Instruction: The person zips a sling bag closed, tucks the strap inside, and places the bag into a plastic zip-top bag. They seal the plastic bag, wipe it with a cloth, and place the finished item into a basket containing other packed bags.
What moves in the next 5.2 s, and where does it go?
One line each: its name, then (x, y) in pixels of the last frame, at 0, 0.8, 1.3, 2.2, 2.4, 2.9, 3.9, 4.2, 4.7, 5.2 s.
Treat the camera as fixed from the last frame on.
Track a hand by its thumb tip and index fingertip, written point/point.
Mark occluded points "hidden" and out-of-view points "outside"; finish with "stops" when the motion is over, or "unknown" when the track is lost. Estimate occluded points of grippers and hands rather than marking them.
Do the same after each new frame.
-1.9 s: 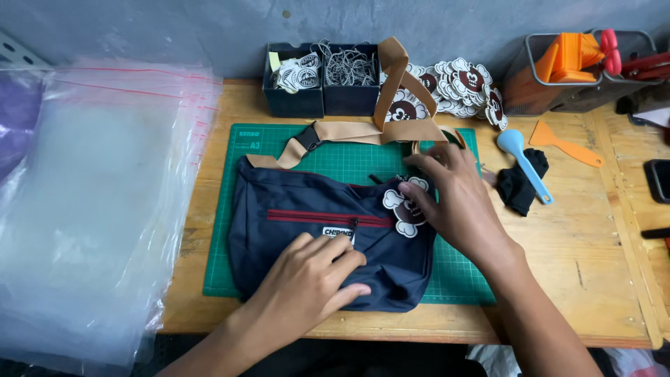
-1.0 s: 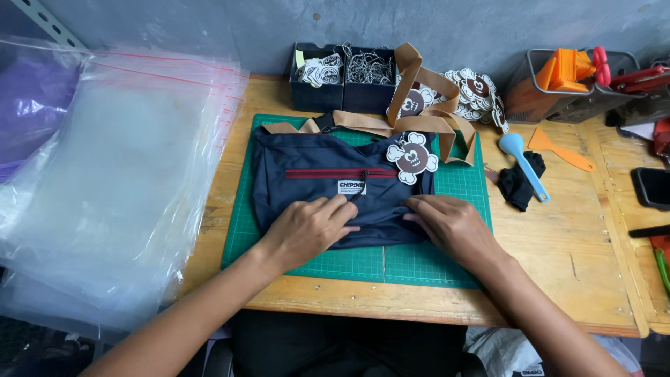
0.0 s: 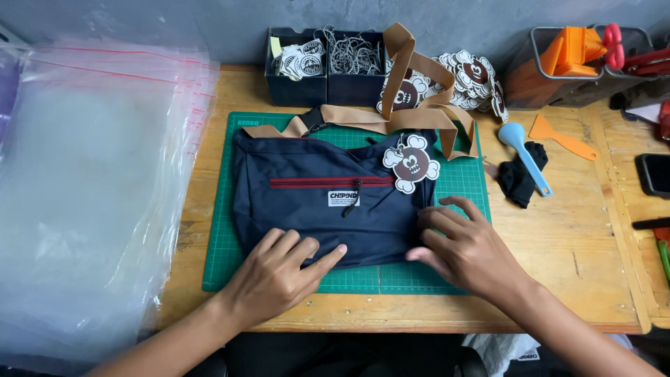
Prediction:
left hand: (322, 264)/(344, 246) (287, 287)/(268, 262) (358, 207)/(358, 155) (360, 152)/(358, 148) (368, 149)/(361, 161) (369, 161)/(369, 155) (369, 164)/(370, 143) (369, 161)/(372, 138) (371, 172)/(372, 143) (374, 167)/(380, 142)
right hand: (405, 255)/(434, 248) (339, 241)/(329, 186) (384, 154)/(378, 129) (389, 144)/(393, 150) (380, 144)/(384, 153) (385, 144)/(388, 152) (407, 131)/(396, 136) (417, 152)/(418, 136) (411, 186)/(407, 149) (389, 184)/(390, 145)

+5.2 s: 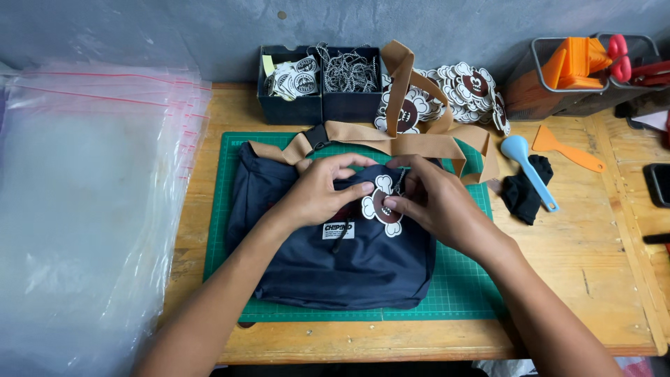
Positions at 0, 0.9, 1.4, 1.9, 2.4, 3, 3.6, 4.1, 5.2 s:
navy sling bag with tan strap: (332, 235) (334, 239) (337, 238) (339, 238) (339, 235) (336, 244) (334, 251) stops
clear plastic zip-top bag: (84, 204) (84, 204) (84, 204) (84, 204) (84, 204) (99, 214) (90, 222) (115, 249) (156, 221)
left hand: (375, 189)/(380, 163) (361, 256)/(333, 177) (368, 298)/(336, 208) (359, 304)/(315, 207) (340, 302)/(295, 206) (159, 265)/(156, 241) (110, 291)/(118, 276) (144, 362)/(153, 353) (211, 270)/(175, 232)
right hand: (390, 206)/(390, 165) (398, 224)/(393, 177) (380, 211)/(388, 166) (338, 257)/(336, 201) (337, 258)/(337, 202) (207, 258)/(187, 210) (207, 227)/(148, 189) (235, 171)/(224, 160) (233, 230)/(237, 229)

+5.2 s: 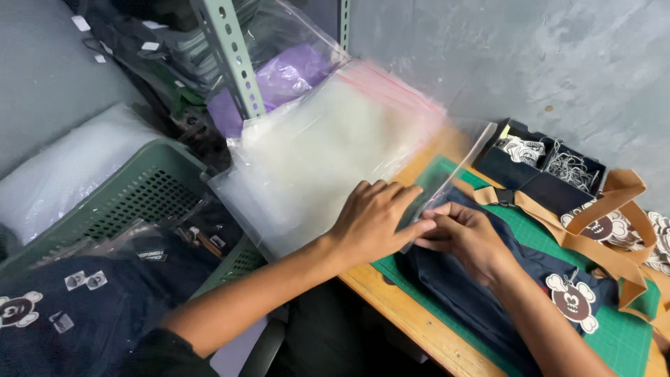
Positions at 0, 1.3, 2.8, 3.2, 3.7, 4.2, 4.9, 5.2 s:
navy sling bag with tan strap: (497, 281) (497, 281) (499, 278) (495, 281) (503, 275) (477, 288) (478, 296) (475, 297)
clear plastic zip-top bag: (382, 178) (443, 184) (497, 168) stops
left hand: (428, 224)/(421, 189) (432, 214)/(454, 216) (524, 186)/(524, 189) (529, 209)/(528, 202) (490, 121)/(481, 114) (465, 114)/(465, 123) (480, 116)/(482, 133) (493, 147)/(495, 129)
right hand: (427, 216)/(426, 217) (471, 210)/(467, 213) outside outside (531, 274)/(534, 257) (585, 285)/(623, 242) outside/(626, 280) outside/(621, 278)

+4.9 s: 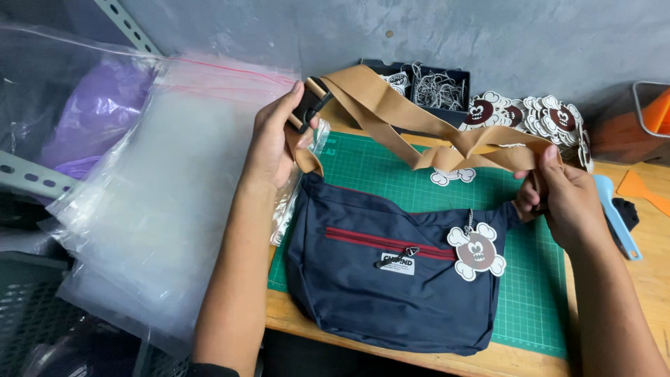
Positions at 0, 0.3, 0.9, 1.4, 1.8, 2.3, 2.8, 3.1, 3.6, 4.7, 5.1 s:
navy sling bag with tan strap: (393, 270) (392, 270) (394, 269) (386, 259) (391, 258) (399, 263) (403, 256) (395, 247) (400, 255) (387, 254) (377, 268)
left hand: (300, 84)/(316, 101) (331, 114)/(327, 91) (287, 81)/(304, 123) (302, 101)/(293, 62) (287, 108)/(286, 75) (291, 110)/(313, 121) (277, 88)/(315, 128) (310, 116)/(307, 118) (270, 93)/(271, 108) (201, 81)/(221, 97) (213, 82)/(234, 98)
right hand: (549, 145)/(520, 179) (547, 145)/(516, 178) (538, 147)/(535, 196) (517, 178)/(518, 175) (542, 182)/(518, 148) (542, 181)/(539, 188) (544, 174)/(531, 178) (551, 181)/(541, 183) (565, 183)/(556, 183) (526, 180)/(530, 186) (628, 176)/(564, 205)

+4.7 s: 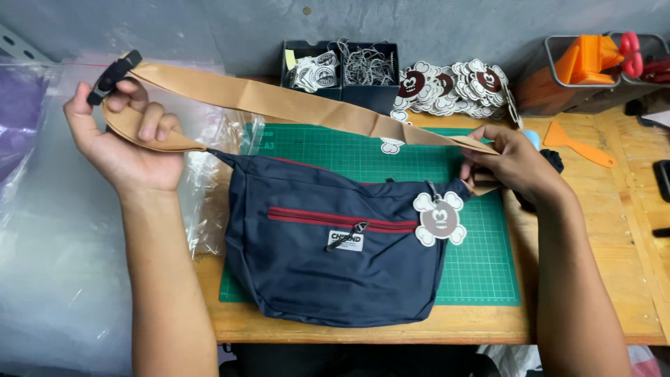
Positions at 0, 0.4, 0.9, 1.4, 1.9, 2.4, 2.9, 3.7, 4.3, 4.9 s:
navy sling bag with tan strap: (337, 246) (325, 264) (344, 243) (345, 236) (343, 236) (339, 239) (346, 239) (349, 262) (338, 272) (357, 260)
left hand: (84, 89)/(116, 105) (103, 88)/(135, 104) (115, 98)/(139, 107) (123, 92)/(147, 102) (114, 91)/(140, 102) (133, 92)/(164, 105) (283, 126)/(293, 104) (320, 188)/(315, 189) (279, 183)/(276, 190) (309, 169)/(296, 167)
right hand: (461, 148)/(466, 153) (545, 132)/(493, 169) (504, 111)/(521, 140) (458, 155)/(451, 160) (455, 162)/(439, 137) (423, 175)/(423, 167) (339, 145)/(341, 137) (280, 136)/(246, 144) (353, 183)/(365, 161) (392, 166)/(412, 166)

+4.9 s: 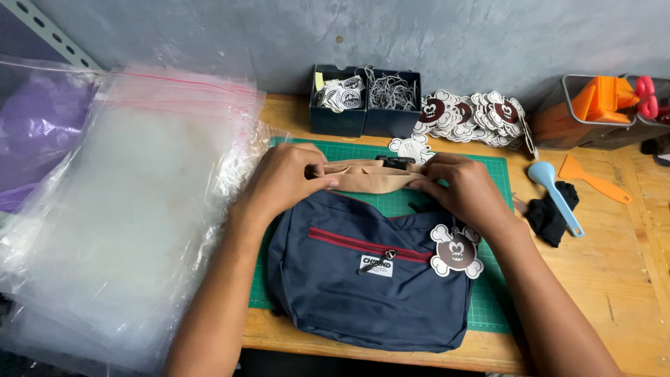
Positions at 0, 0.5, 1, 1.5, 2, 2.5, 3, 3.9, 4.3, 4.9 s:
navy sling bag with tan strap: (372, 274) (371, 273) (372, 276) (373, 276) (378, 285) (381, 281) (391, 275) (393, 284) (399, 295) (391, 298)
left hand: (333, 183)/(320, 180) (328, 177)/(340, 169) (329, 183)/(346, 169) (358, 191)/(356, 188) (353, 184)/(351, 184) (348, 178)/(354, 170) (389, 235)/(391, 216) (401, 225)/(414, 211) (414, 234)/(387, 213) (411, 240)/(377, 215)
right hand: (412, 185)/(431, 188) (418, 187)/(412, 164) (399, 193)/(399, 171) (398, 191)/(398, 177) (402, 187)/(402, 171) (407, 183)/(407, 167) (423, 179)/(427, 164) (422, 190)/(420, 187) (421, 211)/(430, 195) (413, 259)/(402, 251)

